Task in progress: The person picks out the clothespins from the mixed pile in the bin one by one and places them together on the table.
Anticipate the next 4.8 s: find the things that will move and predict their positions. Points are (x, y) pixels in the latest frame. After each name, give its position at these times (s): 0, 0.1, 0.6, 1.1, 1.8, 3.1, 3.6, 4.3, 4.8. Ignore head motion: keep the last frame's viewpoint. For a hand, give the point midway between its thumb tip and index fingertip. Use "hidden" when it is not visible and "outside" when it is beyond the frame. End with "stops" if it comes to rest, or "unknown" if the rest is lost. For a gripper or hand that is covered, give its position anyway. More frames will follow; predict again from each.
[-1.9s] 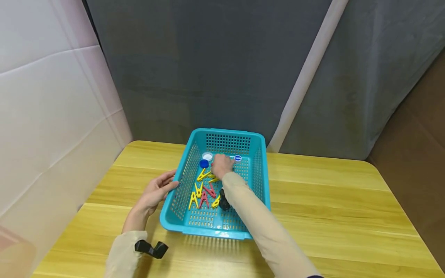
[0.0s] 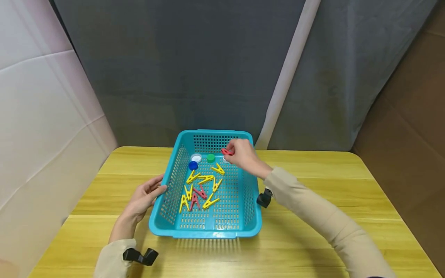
red clothespin: (227, 152) (230, 152) (248, 153) (264, 155) (270, 166) (266, 171) (266, 171) (267, 175) (267, 175)
right hand: (216, 155) (220, 154) (237, 154) (254, 157) (260, 168) (256, 173) (255, 174) (252, 157) (237, 145)

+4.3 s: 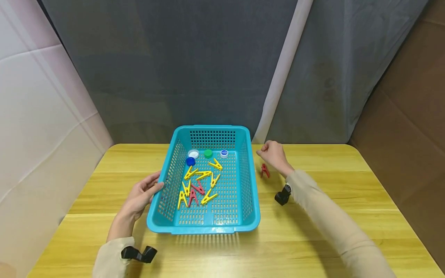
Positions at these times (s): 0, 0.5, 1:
right hand: (250, 152) (234, 140) (210, 143)

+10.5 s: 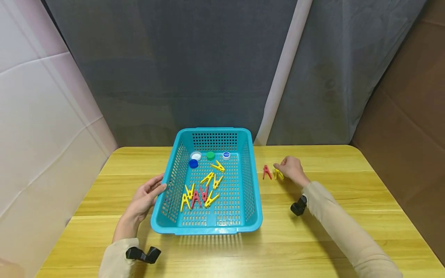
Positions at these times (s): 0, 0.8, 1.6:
right hand: (268, 167) (240, 145) (201, 158)

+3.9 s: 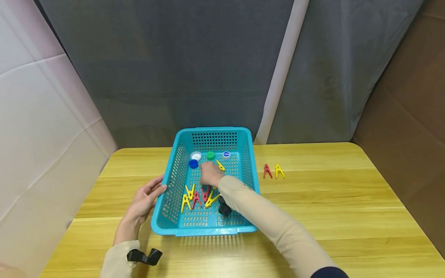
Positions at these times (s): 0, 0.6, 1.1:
right hand: (195, 178) (192, 174) (193, 167)

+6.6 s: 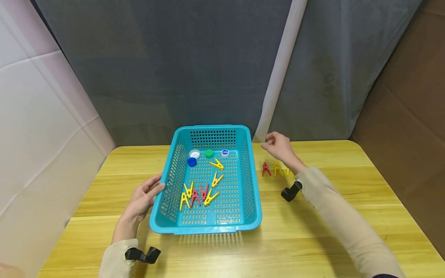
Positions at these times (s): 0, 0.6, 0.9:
right hand: (254, 142) (222, 141) (207, 145)

